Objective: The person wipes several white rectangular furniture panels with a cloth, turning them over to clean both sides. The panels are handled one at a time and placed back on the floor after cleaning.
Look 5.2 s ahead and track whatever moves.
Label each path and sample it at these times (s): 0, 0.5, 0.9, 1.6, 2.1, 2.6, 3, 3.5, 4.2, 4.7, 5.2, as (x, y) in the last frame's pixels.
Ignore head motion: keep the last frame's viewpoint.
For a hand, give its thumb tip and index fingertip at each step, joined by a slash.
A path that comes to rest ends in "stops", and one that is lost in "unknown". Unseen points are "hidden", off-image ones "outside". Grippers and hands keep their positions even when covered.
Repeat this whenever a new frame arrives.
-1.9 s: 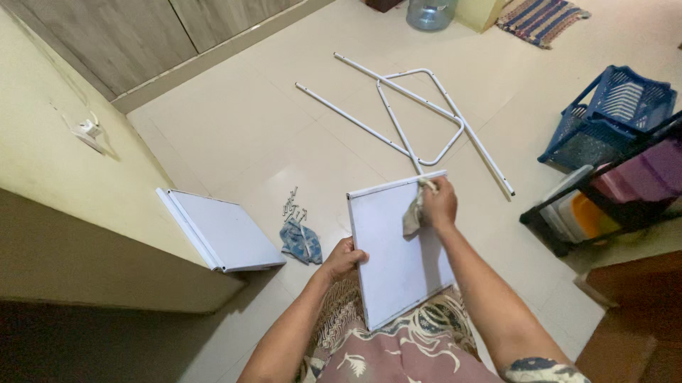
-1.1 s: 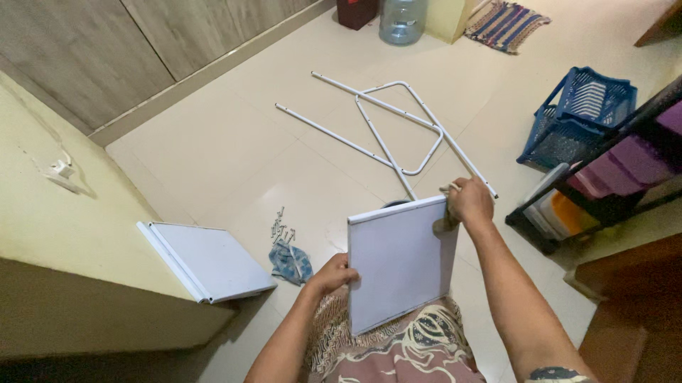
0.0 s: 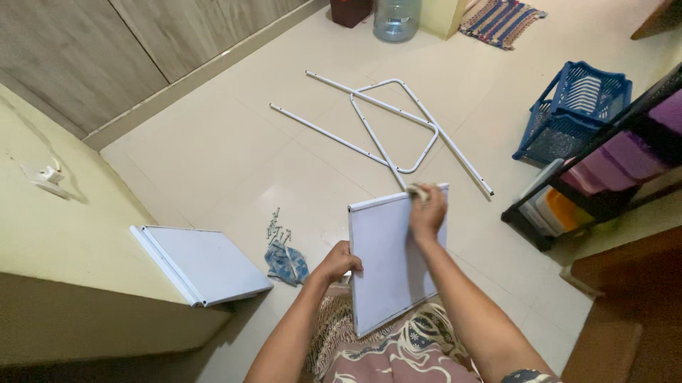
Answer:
beige cleaning cloth: (417, 193) (386, 198) (371, 252) (364, 217) (405, 226) (418, 223) (377, 237) (377, 203) (364, 203) (449, 190) (384, 207)
left hand: (361, 265)/(365, 259) (357, 262)/(361, 257) (359, 257)/(363, 256) (355, 262)/(360, 254) (361, 257)/(363, 252) (361, 257)/(365, 251) (363, 232)/(366, 244) (361, 239)/(368, 250) (377, 238)/(376, 248) (375, 245)/(375, 247) (378, 249)/(378, 250)
right hand: (416, 194)/(421, 187) (387, 197)/(384, 186) (369, 263)/(364, 247) (366, 240)/(358, 220) (420, 206)/(422, 200) (425, 215)/(428, 205) (375, 243)/(377, 236) (378, 207)/(384, 189) (372, 233)/(363, 212) (448, 184)/(449, 172) (385, 217)/(379, 200)

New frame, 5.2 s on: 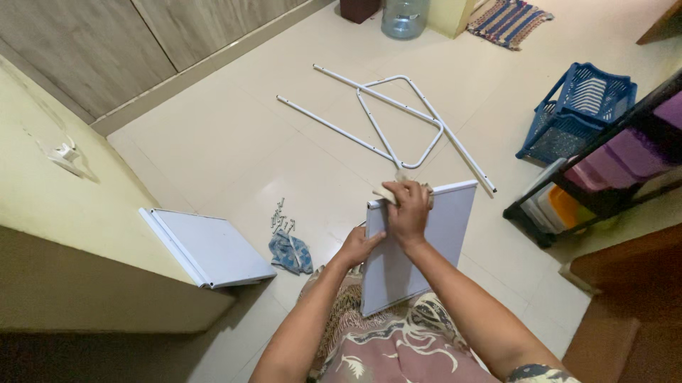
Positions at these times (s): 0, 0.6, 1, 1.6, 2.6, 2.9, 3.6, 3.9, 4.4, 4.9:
white square shelf panel: (416, 248) (419, 249) (406, 254) (395, 247) (375, 247) (378, 235) (380, 216) (380, 202) (377, 220) (377, 225)
beige cleaning cloth: (392, 193) (468, 174) (428, 176) (389, 199) (426, 229) (448, 218) (423, 200) (449, 184) (418, 156) (380, 181)
left hand: (384, 235)/(383, 237) (388, 248)/(386, 247) (355, 213)/(366, 210) (376, 232)/(362, 213) (350, 219)/(338, 223) (335, 215)/(331, 221) (327, 223)/(329, 226) (314, 218)/(322, 225) (328, 219)/(350, 217) (316, 232)/(336, 224)
right hand: (393, 202)/(387, 185) (471, 163)/(472, 153) (424, 175)/(425, 166) (389, 205)/(392, 191) (420, 249)/(411, 229) (460, 203)/(465, 207) (422, 210)/(426, 193) (457, 173)/(468, 166) (421, 172)/(421, 151) (379, 195)/(381, 185)

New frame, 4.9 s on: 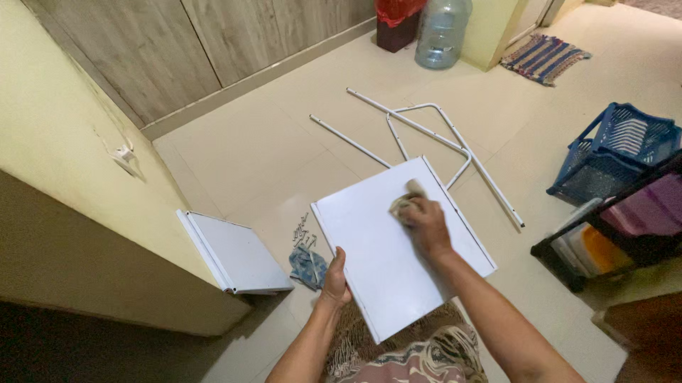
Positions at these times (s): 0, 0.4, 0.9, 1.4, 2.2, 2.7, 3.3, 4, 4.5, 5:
white square shelf panel: (400, 245) (414, 241) (408, 255) (382, 236) (380, 222) (381, 222) (379, 216) (382, 212) (387, 210) (409, 230)
beige cleaning cloth: (405, 202) (371, 213) (438, 178) (426, 203) (435, 194) (427, 197) (427, 206) (421, 210) (378, 229) (371, 184)
left hand: (340, 246)/(359, 240) (359, 237)/(379, 238) (354, 243)/(377, 240) (321, 242)/(347, 232) (317, 232)/(342, 220) (318, 233)/(348, 223) (312, 230)/(339, 216) (326, 224)/(348, 214) (325, 222)/(355, 215) (340, 228)/(367, 228)
right hand: (403, 215)/(406, 206) (364, 235)/(361, 222) (430, 190)/(430, 173) (427, 209)/(426, 200) (428, 210)/(427, 197) (424, 210)/(424, 200) (418, 224)/(421, 208) (414, 220)/(417, 207) (375, 237)/(379, 222) (367, 202)/(361, 186)

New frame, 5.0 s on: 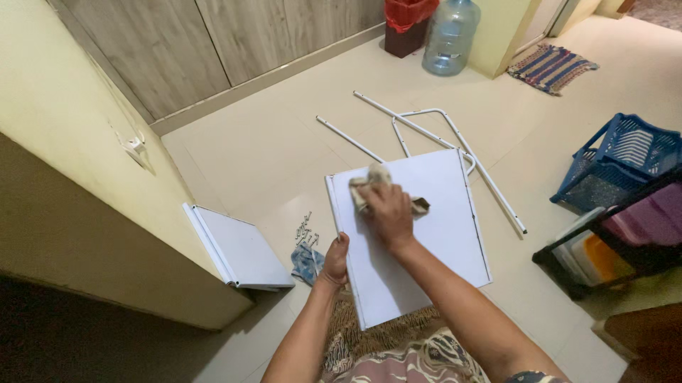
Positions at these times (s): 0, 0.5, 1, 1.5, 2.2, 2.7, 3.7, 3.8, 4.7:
white square shelf panel: (410, 235) (402, 227) (410, 256) (418, 271) (403, 274) (405, 275) stops
beige cleaning cloth: (374, 188) (376, 284) (383, 205) (406, 201) (452, 258) (405, 236) (414, 225) (441, 232) (445, 264)
left hand: (342, 231)/(369, 232) (335, 222)/(366, 227) (388, 253)/(392, 248) (383, 263)/(387, 259) (369, 265)/(375, 261) (372, 264)/(377, 261) (376, 272)/(380, 268) (374, 271)/(379, 268) (377, 258)/(382, 259)
right hand: (370, 206)/(364, 190) (374, 302)/(363, 292) (385, 212)/(392, 197) (419, 205)/(419, 188) (458, 263)/(464, 247) (408, 246)/(410, 233) (421, 219)/(426, 206) (451, 211)/(461, 204) (452, 256)/(461, 252)

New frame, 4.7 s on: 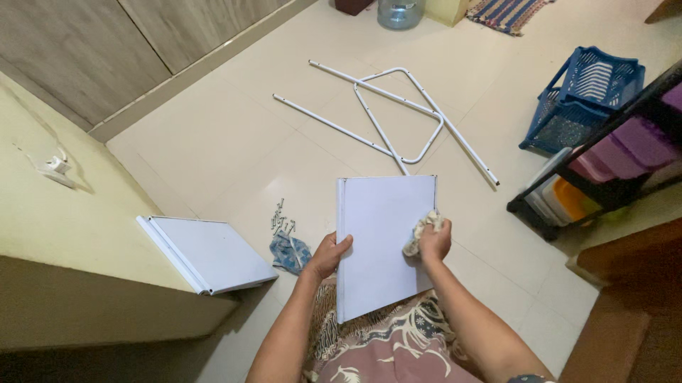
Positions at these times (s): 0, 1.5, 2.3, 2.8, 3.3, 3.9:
white square shelf panel: (386, 245) (365, 184) (420, 248) (415, 248) (423, 246) (412, 248)
beige cleaning cloth: (422, 231) (438, 167) (400, 210) (395, 202) (392, 192) (464, 176)
left hand: (352, 236)/(358, 237) (281, 199)/(268, 175) (380, 223)/(381, 220) (388, 221)/(389, 220) (394, 211)/(392, 217) (390, 216)/(388, 213)
right hand: (427, 222)/(437, 217) (442, 156)/(443, 148) (358, 207)/(369, 197) (385, 185)/(395, 176) (391, 177)/(397, 161) (457, 174)/(466, 164)

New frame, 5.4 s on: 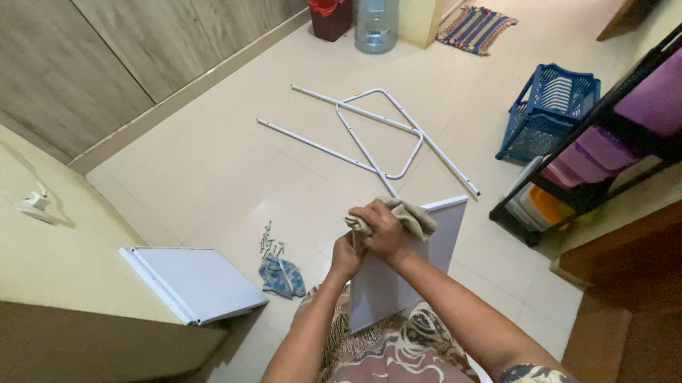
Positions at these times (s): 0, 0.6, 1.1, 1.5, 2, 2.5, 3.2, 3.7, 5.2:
white square shelf panel: (405, 264) (393, 263) (393, 263) (390, 265) (364, 251) (359, 225) (343, 238) (374, 240) (342, 226)
beige cleaning cloth: (400, 217) (473, 242) (385, 229) (430, 228) (342, 265) (376, 199) (416, 171) (344, 200) (426, 164)
left hand: (368, 235)/(368, 238) (355, 243)/(355, 240) (361, 237)/(361, 236) (359, 240)/(359, 241) (310, 230)/(321, 237) (275, 223)/(296, 211) (254, 245)/(275, 229) (276, 241)/(300, 225) (249, 264)/(272, 244)
right hand: (356, 223)/(355, 207) (461, 209)/(473, 205) (386, 227)/(392, 218) (447, 204)/(458, 199) (336, 260)/(339, 245) (376, 202)/(383, 192) (414, 166)/(426, 156) (334, 213)/(333, 200) (422, 170)/(413, 168)

